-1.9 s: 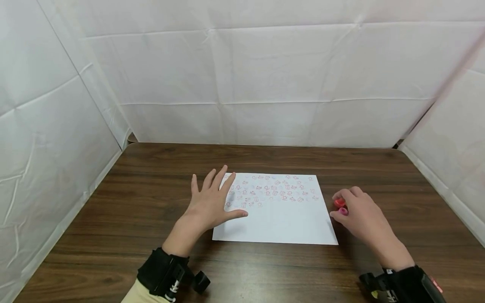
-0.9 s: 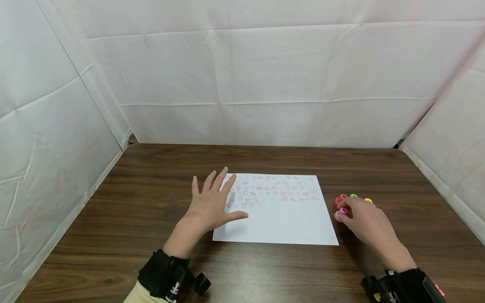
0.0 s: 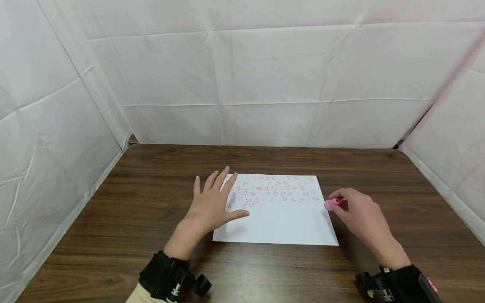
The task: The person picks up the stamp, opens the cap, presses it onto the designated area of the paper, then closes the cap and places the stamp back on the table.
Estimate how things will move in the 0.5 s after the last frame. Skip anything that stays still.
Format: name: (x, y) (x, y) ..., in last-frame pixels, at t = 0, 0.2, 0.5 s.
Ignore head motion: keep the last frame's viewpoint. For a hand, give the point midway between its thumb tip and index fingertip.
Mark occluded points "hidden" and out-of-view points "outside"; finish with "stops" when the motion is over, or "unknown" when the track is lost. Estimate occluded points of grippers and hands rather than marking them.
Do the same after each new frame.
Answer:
pink stamp: (332, 203) (328, 200) (323, 198)
pink stamp cap: (327, 205) (323, 202) (317, 199)

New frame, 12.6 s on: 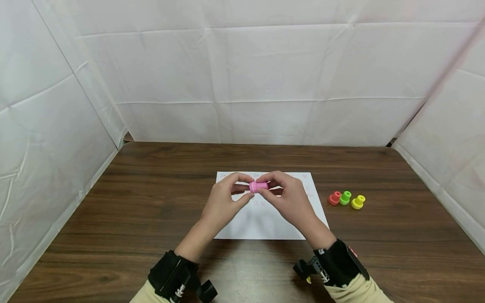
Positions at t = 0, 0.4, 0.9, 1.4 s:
pink stamp: (260, 187) (260, 188) (259, 187) (249, 182)
pink stamp cap: (252, 188) (252, 188) (251, 188) (242, 183)

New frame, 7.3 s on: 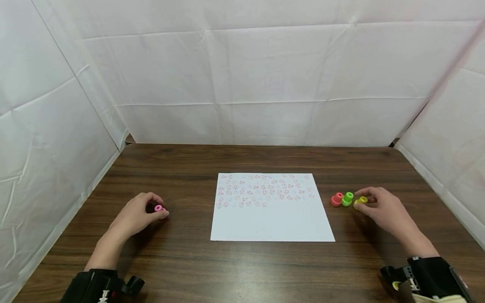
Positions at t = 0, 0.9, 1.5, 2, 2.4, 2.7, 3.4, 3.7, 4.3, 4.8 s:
yellow stamp: (361, 202) (361, 204) (363, 203) (365, 199) (365, 196) (362, 194) (355, 192) (351, 191) (343, 189) (327, 187)
left hand: (170, 206) (168, 204) (169, 202) (169, 196) (170, 191) (171, 188) (179, 185) (183, 184) (195, 185) (207, 184)
right hand: (352, 199) (357, 200) (360, 198) (364, 194) (363, 191) (360, 189) (355, 187) (351, 186) (342, 185) (329, 185)

